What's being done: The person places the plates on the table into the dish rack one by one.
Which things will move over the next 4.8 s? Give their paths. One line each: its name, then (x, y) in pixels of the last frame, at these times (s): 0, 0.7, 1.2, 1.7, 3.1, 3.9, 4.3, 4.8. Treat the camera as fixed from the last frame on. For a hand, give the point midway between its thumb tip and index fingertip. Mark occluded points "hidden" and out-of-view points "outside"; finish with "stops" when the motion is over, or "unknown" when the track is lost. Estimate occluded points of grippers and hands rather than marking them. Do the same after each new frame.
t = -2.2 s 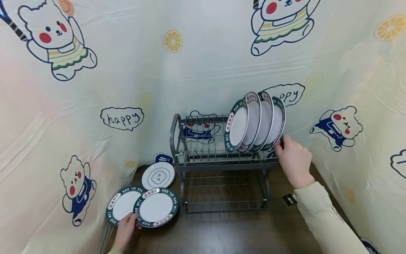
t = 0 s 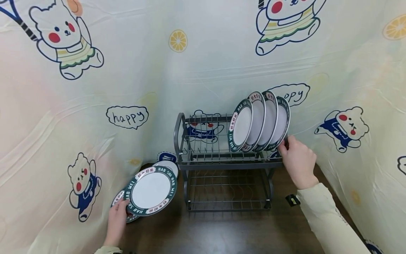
white plate with green lettered rim: (150, 190) (143, 182) (138, 179) (139, 176) (154, 173) (157, 173) (164, 170) (176, 168)
left hand: (121, 200) (112, 193) (105, 189) (104, 185) (117, 177) (121, 174) (128, 170) (140, 166)
right hand: (280, 145) (280, 145) (281, 146) (281, 146) (281, 147) (291, 143) (286, 142) (267, 149)

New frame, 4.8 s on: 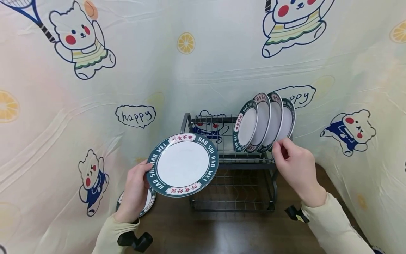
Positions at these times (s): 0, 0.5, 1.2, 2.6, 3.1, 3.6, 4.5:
white plate with green lettered rim: (183, 165) (200, 167) (216, 169) (232, 156) (248, 132) (247, 108) (239, 116)
left hand: (148, 163) (166, 163) (182, 163) (177, 152) (175, 145) stops
right hand: (271, 148) (252, 160) (241, 169) (256, 154) (269, 126) (265, 98) (245, 101)

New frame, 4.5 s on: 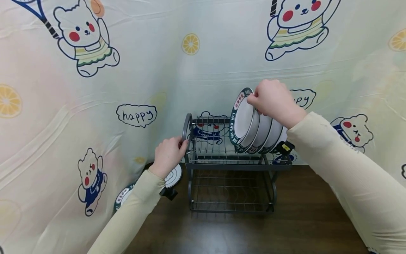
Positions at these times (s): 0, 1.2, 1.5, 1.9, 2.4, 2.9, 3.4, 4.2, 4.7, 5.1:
white plate with green lettered rim: (243, 117) (235, 129) (235, 128) (236, 128) stops
right hand: (249, 102) (238, 111) (237, 112) (240, 112) (241, 110) (245, 106) (256, 109) (281, 119) (299, 134) (299, 145)

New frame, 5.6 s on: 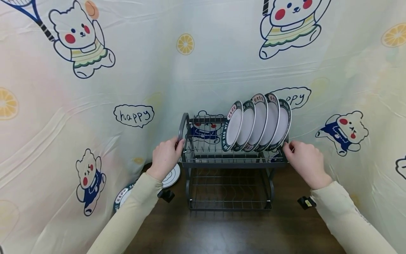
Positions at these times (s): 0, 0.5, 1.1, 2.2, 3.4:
white plate with green lettered rim: (124, 195) (124, 195) (124, 195) (124, 195) (139, 196)
left hand: (175, 146) (176, 146) (175, 150) (142, 190) (124, 213)

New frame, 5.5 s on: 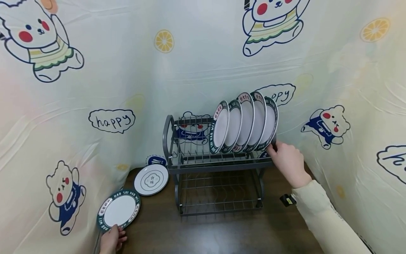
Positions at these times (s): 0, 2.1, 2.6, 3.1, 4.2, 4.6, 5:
white plate with green lettered rim: (119, 210) hidden hidden (120, 212) (122, 212) (121, 208) (121, 202)

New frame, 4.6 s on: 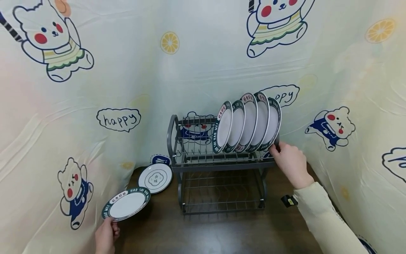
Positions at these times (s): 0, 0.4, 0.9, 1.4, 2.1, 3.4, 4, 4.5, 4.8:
white plate with green lettered rim: (126, 205) (126, 198) (124, 193) (120, 186) (122, 180) (127, 171) (135, 169) (149, 165) (159, 164)
left hand: (108, 222) (105, 218) (101, 213) (95, 207) (94, 199) (93, 188) (98, 186) (112, 181) (124, 181)

